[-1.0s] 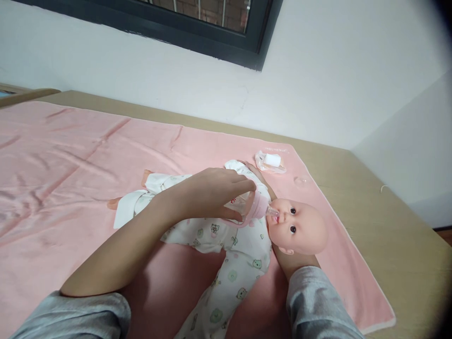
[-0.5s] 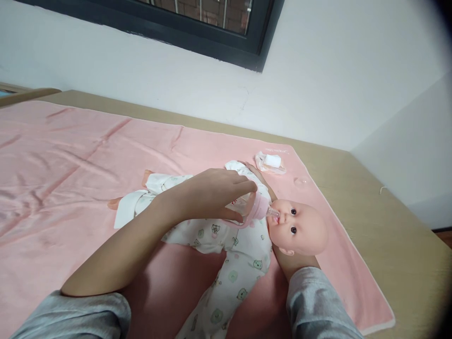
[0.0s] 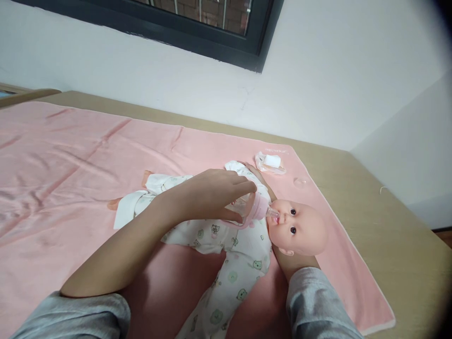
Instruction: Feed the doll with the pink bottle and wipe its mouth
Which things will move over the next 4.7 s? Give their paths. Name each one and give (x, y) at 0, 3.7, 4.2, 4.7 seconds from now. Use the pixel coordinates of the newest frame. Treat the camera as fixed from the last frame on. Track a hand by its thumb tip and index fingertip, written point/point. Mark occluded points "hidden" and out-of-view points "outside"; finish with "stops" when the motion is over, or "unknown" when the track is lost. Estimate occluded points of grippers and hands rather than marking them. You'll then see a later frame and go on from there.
pink baby bottle: (249, 205) (194, 156) stops
baby doll in white pajamas: hidden (215, 212) (223, 215) (222, 220)
left hand: (239, 217)/(250, 197) (263, 170)/(267, 162) (307, 194)/(296, 207) (312, 203)/(293, 209)

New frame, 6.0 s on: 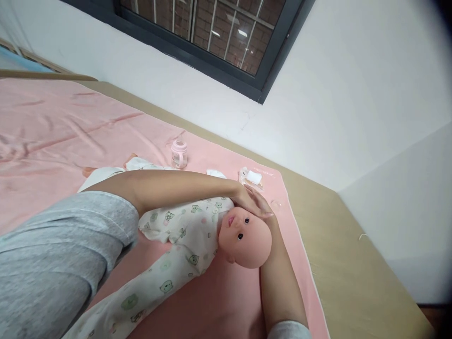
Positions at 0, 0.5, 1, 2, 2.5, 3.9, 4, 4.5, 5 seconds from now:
white wipe: (254, 177) (254, 177) (254, 174) (238, 198) (229, 198) (234, 231) (234, 231) (232, 228) (234, 223)
right hand: (256, 193)/(241, 196) (259, 186)/(253, 181) (252, 188)/(246, 188) (254, 177)/(252, 191) (234, 186)/(228, 192) (259, 190)/(258, 191) stops

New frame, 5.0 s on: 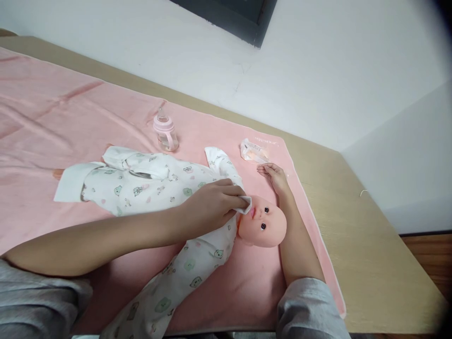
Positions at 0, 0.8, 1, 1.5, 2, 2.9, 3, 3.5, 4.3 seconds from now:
white wipe: (244, 204) (249, 202) (252, 200) (255, 205) (255, 205) (251, 207) (250, 209) (249, 209) (248, 199)
left hand: (233, 202)/(245, 212) (235, 201)/(247, 207) (233, 200)/(250, 205) (236, 205)/(254, 214) (235, 207)/(255, 216) (233, 206)/(250, 219) (233, 207)/(249, 221) (234, 205)/(247, 220) (231, 198)/(249, 211)

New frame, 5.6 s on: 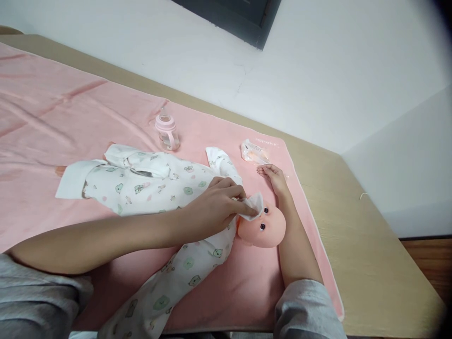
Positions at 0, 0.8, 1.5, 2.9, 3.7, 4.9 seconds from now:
white wipe: (253, 206) (252, 207) (250, 205) (254, 204) (233, 156) (255, 151)
left hand: (236, 204)/(256, 218) (232, 201)/(253, 218) (230, 200)/(250, 216) (237, 204)/(256, 217) (223, 165)/(239, 169) (123, 71)/(138, 73)
right hand: (262, 167)/(262, 168) (263, 168)/(261, 168) (262, 167)/(261, 168) (262, 167)/(261, 168) (274, 155)/(272, 150) (261, 148)/(257, 143)

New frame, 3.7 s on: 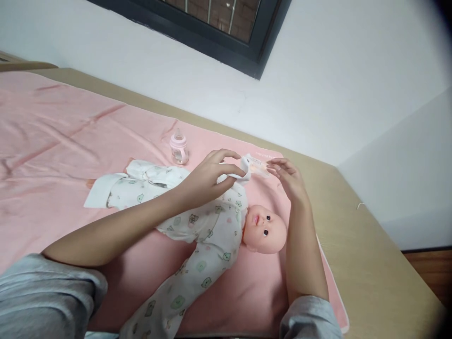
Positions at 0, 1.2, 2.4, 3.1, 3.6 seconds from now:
pink baby bottle: (179, 149) (179, 149) (177, 149) (179, 137) (229, 161)
white wipe: (240, 169) (257, 164) stops
clear bottle cap: hidden (278, 188) (287, 189) (292, 174) (277, 155)
left hand: (232, 177)/(245, 180) (155, 106)/(165, 106) (175, 157)/(177, 142) (184, 142)/(184, 126) (225, 174)/(235, 151)
right hand: (274, 168)/(272, 164) (262, 162)/(258, 157) (277, 190)/(297, 185) (282, 178)/(296, 169) (260, 172)/(291, 136)

